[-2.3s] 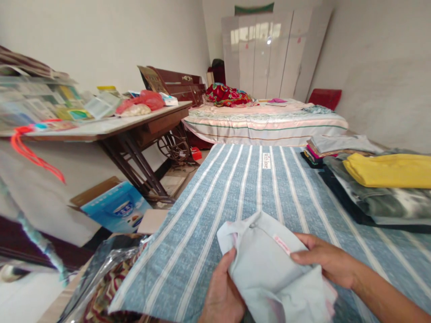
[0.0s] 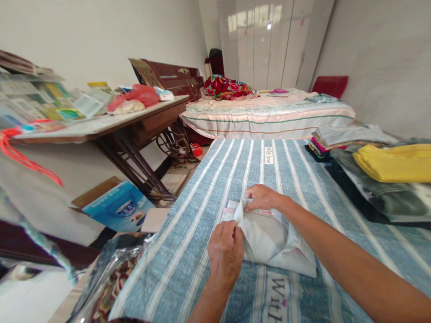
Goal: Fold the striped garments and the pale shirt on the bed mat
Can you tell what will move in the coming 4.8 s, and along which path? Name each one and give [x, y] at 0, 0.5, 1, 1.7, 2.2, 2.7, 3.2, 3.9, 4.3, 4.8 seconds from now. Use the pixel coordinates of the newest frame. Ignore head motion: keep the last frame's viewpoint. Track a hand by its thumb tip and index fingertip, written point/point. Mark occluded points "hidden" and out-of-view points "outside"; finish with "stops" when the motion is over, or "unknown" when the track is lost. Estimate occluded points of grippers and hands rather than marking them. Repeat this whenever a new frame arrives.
pale blue collared shirt with pink stripes: [267, 237] [268, 236] [267, 237] [265, 235] [265, 234] [265, 234] [264, 233] stops
left hand: [235, 229]/[239, 228] [246, 230]/[249, 229] [252, 237]/[256, 238] [251, 238]/[255, 246] [252, 242]/[257, 239] [258, 246]/[260, 239] [259, 241]/[261, 233] [267, 230]/[272, 227] [264, 231]/[269, 233] [263, 233]/[269, 234]
right hand: [248, 211]/[250, 205] [246, 208]/[250, 209] [247, 203]/[252, 204] [241, 198]/[245, 197] [290, 211]/[279, 212] [279, 240]/[277, 246] [266, 230]/[267, 231] [289, 249]/[282, 242] [287, 248]/[281, 246] [302, 225]/[298, 225]

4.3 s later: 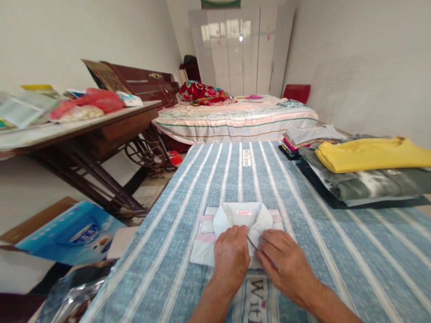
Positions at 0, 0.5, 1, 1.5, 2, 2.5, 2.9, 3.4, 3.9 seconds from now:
left hand: [241, 238]/[247, 239] [241, 239]/[247, 239] [253, 229]/[250, 223] [251, 234]/[253, 230] [252, 233]/[253, 237] [251, 233]/[253, 236] [254, 235]/[255, 234] [253, 238]/[256, 229] [254, 238]/[256, 223]
right hand: [264, 251]/[258, 251] [278, 224]/[275, 226] [278, 219]/[279, 226] [277, 220]/[278, 224] [279, 216]/[280, 223] [279, 222]/[280, 225] [279, 224]/[280, 220] [264, 219]/[261, 221] [265, 221]/[260, 222]

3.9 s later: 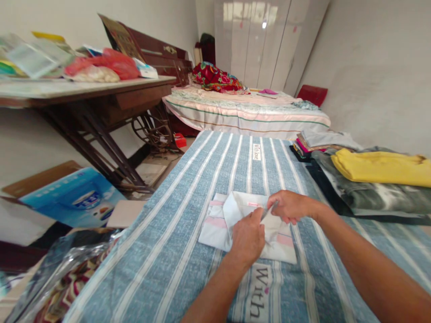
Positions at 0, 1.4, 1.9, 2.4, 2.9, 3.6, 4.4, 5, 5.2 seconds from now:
left hand: [261, 227]/[264, 214] [211, 211]/[214, 214] [209, 206]/[212, 206] [212, 203]/[217, 195] [210, 205]/[215, 200] [216, 201]/[215, 198] [239, 205]/[238, 201] [262, 216]/[263, 211] [259, 214]/[260, 216]
right hand: [274, 213]/[268, 214] [230, 205]/[236, 211] [233, 203]/[240, 209] [233, 204]/[239, 209] [233, 204]/[237, 209] [237, 194]/[237, 193] [287, 215]/[285, 217] stops

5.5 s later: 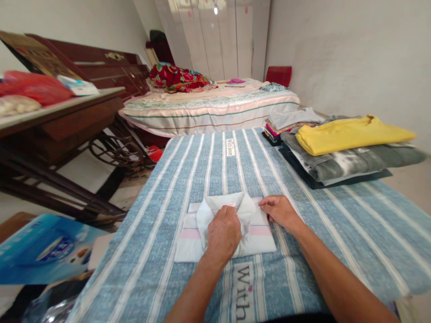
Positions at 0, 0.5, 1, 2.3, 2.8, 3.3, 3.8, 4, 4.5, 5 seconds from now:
left hand: [233, 217]/[236, 219] [234, 218]/[237, 219] [234, 216]/[237, 221] [233, 216]/[236, 220] [241, 217]/[238, 220] [240, 217]/[238, 224] [242, 219]/[240, 215] [243, 220]/[242, 215] [212, 210]/[215, 208] [215, 206]/[217, 208]
right hand: [262, 207]/[259, 209] [260, 209]/[256, 210] [262, 209]/[257, 210] [254, 213]/[256, 212] [255, 207]/[254, 210] [256, 207]/[256, 211] [261, 207]/[258, 211] [262, 207]/[259, 209] [254, 237]/[246, 232] [247, 254]/[239, 244]

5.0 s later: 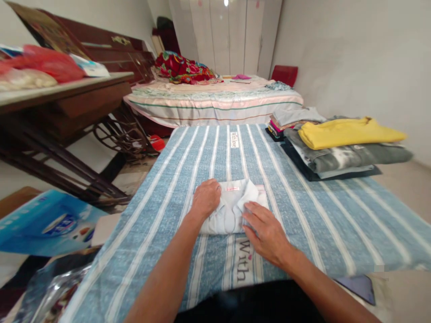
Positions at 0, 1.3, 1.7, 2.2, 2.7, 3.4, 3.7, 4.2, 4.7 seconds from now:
pale blue collared shirt with pink stripes: [229, 208] [231, 208] [231, 207] [229, 207] [228, 208] [229, 211] [230, 211] [229, 213] [234, 216]
left hand: [218, 188]/[220, 191] [224, 183]/[218, 190] [224, 179]/[219, 186] [223, 175]/[216, 187] [194, 190]/[191, 196] [196, 200]/[191, 198] [197, 201]/[193, 199] [198, 201]/[193, 201] [196, 203]/[197, 200]
right hand: [247, 228]/[240, 219] [253, 233]/[244, 227] [254, 234]/[245, 227] [253, 233]/[244, 227] [267, 223]/[260, 216] [269, 208]/[267, 205] [268, 206]/[267, 204] [267, 203]/[267, 202] [268, 207]/[271, 205]

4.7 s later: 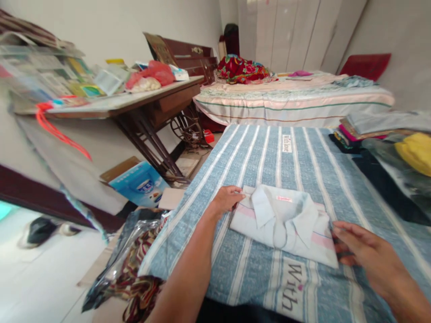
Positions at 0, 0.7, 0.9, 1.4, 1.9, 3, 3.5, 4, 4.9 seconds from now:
pale blue collared shirt with pink stripes: [283, 223] [286, 225] [282, 221] [279, 218] [278, 216] [279, 211] [323, 189] outside outside
left hand: [244, 197]/[245, 195] [244, 200]/[241, 205] [243, 197]/[241, 203] [246, 195]/[242, 199] [249, 192]/[243, 190] [258, 191]/[252, 187] [290, 170]/[278, 160] outside [356, 186]/[352, 183]
right hand: [333, 230]/[333, 226] [325, 233]/[331, 233] [323, 227]/[327, 232] [320, 220]/[328, 233] [319, 212]/[319, 221] [320, 212]/[316, 211] [391, 184]/[384, 183] unknown

